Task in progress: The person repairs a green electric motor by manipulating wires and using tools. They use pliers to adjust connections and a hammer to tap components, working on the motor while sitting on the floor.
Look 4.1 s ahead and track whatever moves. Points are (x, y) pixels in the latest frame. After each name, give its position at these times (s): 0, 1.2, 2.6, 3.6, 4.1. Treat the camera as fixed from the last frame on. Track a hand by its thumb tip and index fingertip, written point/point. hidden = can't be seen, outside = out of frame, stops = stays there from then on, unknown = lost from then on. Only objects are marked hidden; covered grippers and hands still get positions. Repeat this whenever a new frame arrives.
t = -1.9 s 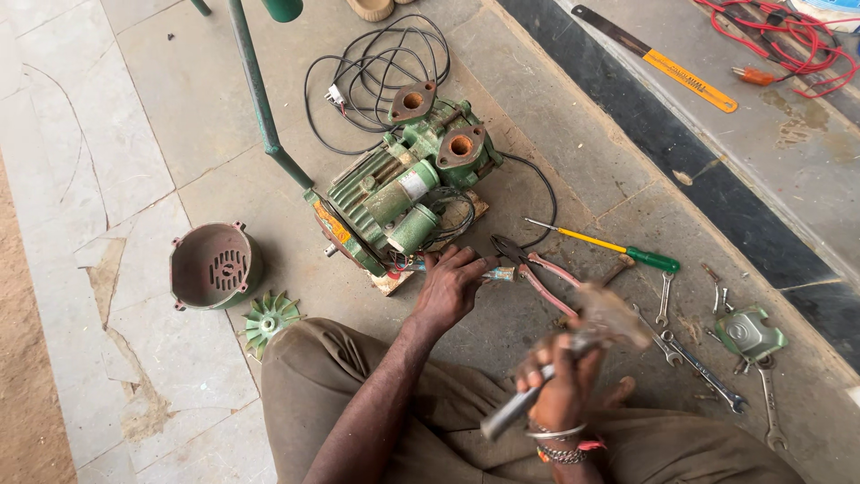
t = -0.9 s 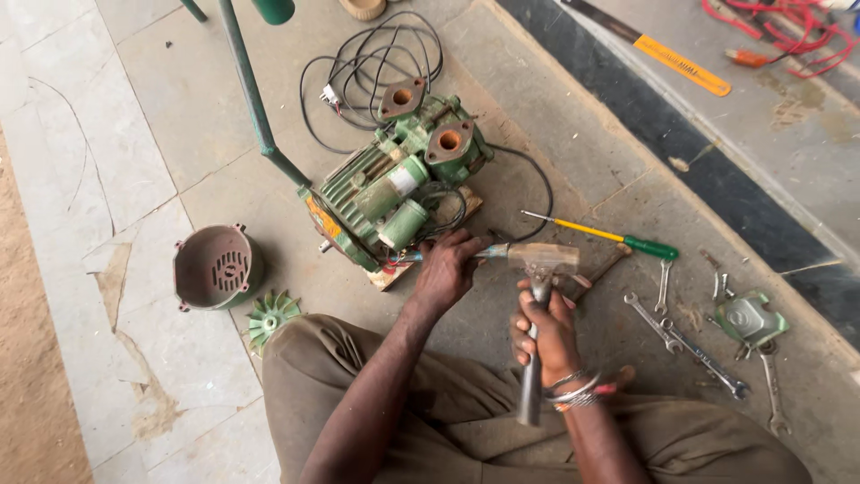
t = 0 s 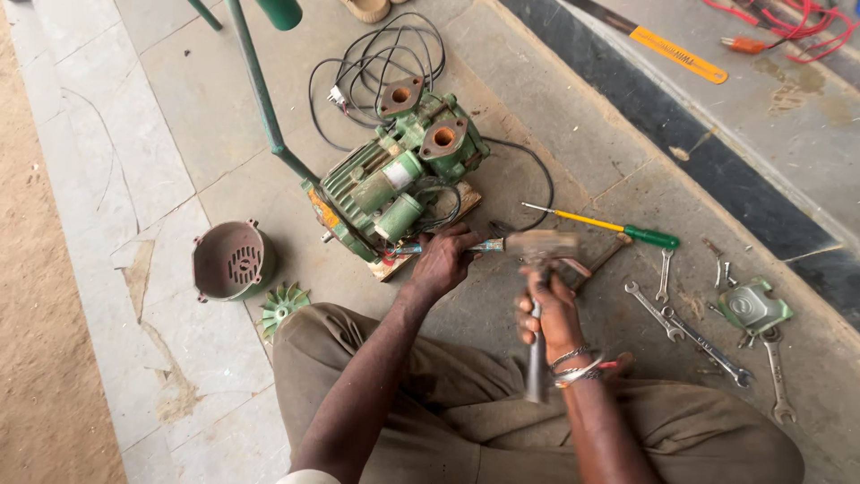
steel-handled hammer: (539, 280) (517, 291) (524, 297) (565, 303) (558, 307)
blue chisel: (446, 247) (440, 249) (432, 262) (509, 303) (509, 303)
left hand: (475, 255)/(481, 242) (465, 261)/(473, 246) (462, 271)/(482, 257) (293, 231)/(302, 230) (325, 228)/(347, 209)
right hand: (521, 279)/(520, 279) (521, 285)/(516, 287) (519, 282)/(513, 289) (547, 296)/(553, 296) (538, 303)/(545, 301)

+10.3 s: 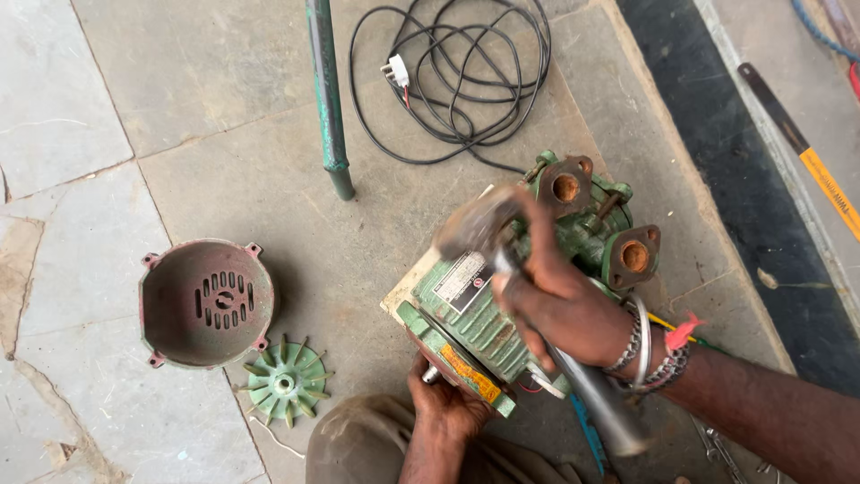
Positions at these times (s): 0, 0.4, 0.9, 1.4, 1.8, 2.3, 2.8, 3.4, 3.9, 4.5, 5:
steel-handled hammer: (527, 296) (531, 309) (510, 344) (563, 351) (562, 348) (573, 340) (519, 279) (469, 220) (466, 202) (471, 271) (436, 273)
green electric pump motor: (524, 285) (521, 286) (525, 277) (532, 273) (544, 259) (527, 266) (436, 308) (443, 299) (443, 298) (449, 299) (456, 305)
left hand: (420, 356)/(472, 347) (419, 354)/(465, 343) (414, 366)/(461, 349) (398, 379)/(454, 363) (393, 370)/(455, 365) (420, 375)/(414, 352) (413, 363)/(479, 332) (442, 332)/(505, 310) (443, 335)/(507, 312) (448, 337)/(514, 314) (451, 337)/(517, 317)
right hand: (491, 292)/(514, 195) (495, 304)/(502, 211) (482, 348)/(487, 250) (576, 391)/(590, 289) (583, 394)/(598, 298) (590, 387)/(616, 293) (499, 293)/(493, 273) (476, 226)/(467, 210) (497, 222)/(483, 197) (492, 269)/(457, 243) (463, 281)/(446, 263)

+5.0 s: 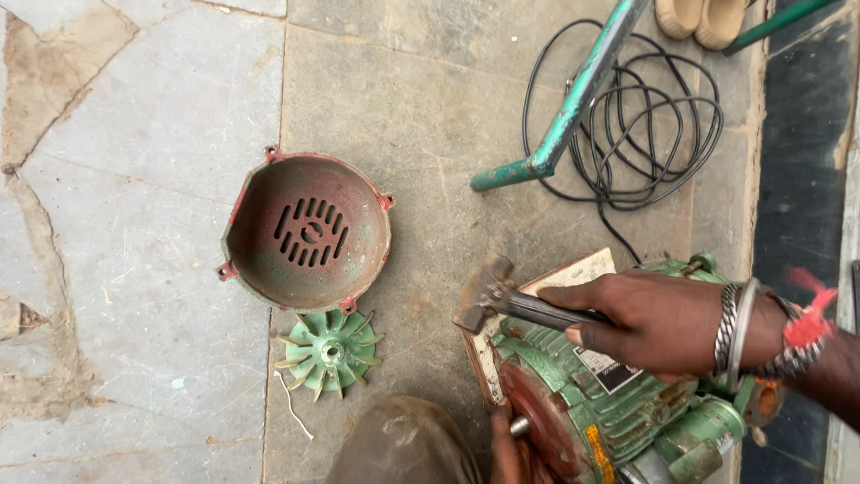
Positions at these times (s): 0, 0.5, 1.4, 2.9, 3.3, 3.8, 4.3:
steel-handled hammer: (544, 313) (574, 292) (600, 264) outside outside outside outside
green electric pump motor: (632, 383) (631, 378) (627, 378) (550, 310) (552, 298) (572, 307) (568, 302)
left hand: (498, 370)/(558, 375) (498, 372)/(560, 378) (495, 370)/(562, 379) (447, 329)/(454, 288) (465, 296)/(460, 251) (497, 355)/(466, 253) (475, 316)/(468, 255)
right hand: (582, 339)/(552, 306) (613, 312)/(584, 283) (630, 299)/(602, 268) outside/(519, 480) (515, 482)/(536, 455) outside/(544, 447) outside/(540, 452)

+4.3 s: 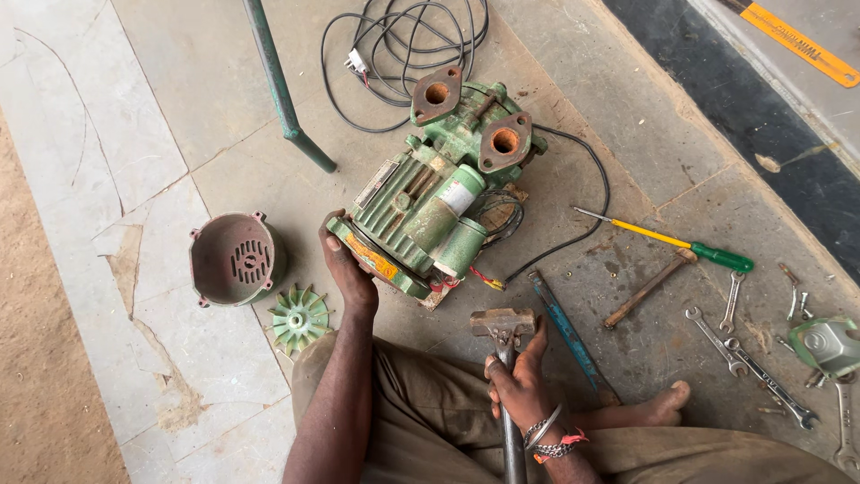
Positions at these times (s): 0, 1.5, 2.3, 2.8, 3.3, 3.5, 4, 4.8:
steel-handled hammer: (507, 370) (480, 306) (492, 315) (500, 319) (484, 325) (461, 326) (495, 317) (490, 313)
right hand: (491, 364)/(547, 322) (464, 314)/(500, 240) (479, 290)/(559, 234) (474, 307)/(526, 236) (452, 325)/(492, 252) (454, 326)/(499, 264) (488, 306)/(558, 251) (459, 301)/(510, 232)

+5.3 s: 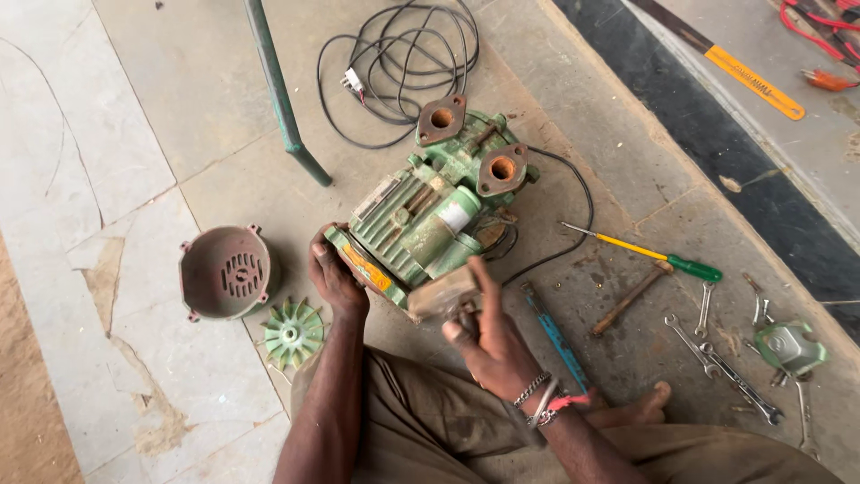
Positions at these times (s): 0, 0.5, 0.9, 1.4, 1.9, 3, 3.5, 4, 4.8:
steel-handled hammer: (470, 329) (455, 329) (460, 324) (447, 329) (479, 332) (507, 366) stops
left hand: (314, 247)/(337, 226) (314, 247)/(336, 226) (311, 248)/(328, 225) (311, 248)/(319, 226) (315, 244)/(318, 225) (324, 248)/(329, 225) stops
right hand: (436, 327)/(468, 257) (448, 318)/(493, 259) (431, 329)/(461, 263) (437, 315)/(489, 257) (464, 328)/(500, 264) (485, 332)/(498, 301) (432, 307)/(438, 297) (436, 296)/(436, 287) (419, 295)/(417, 296)

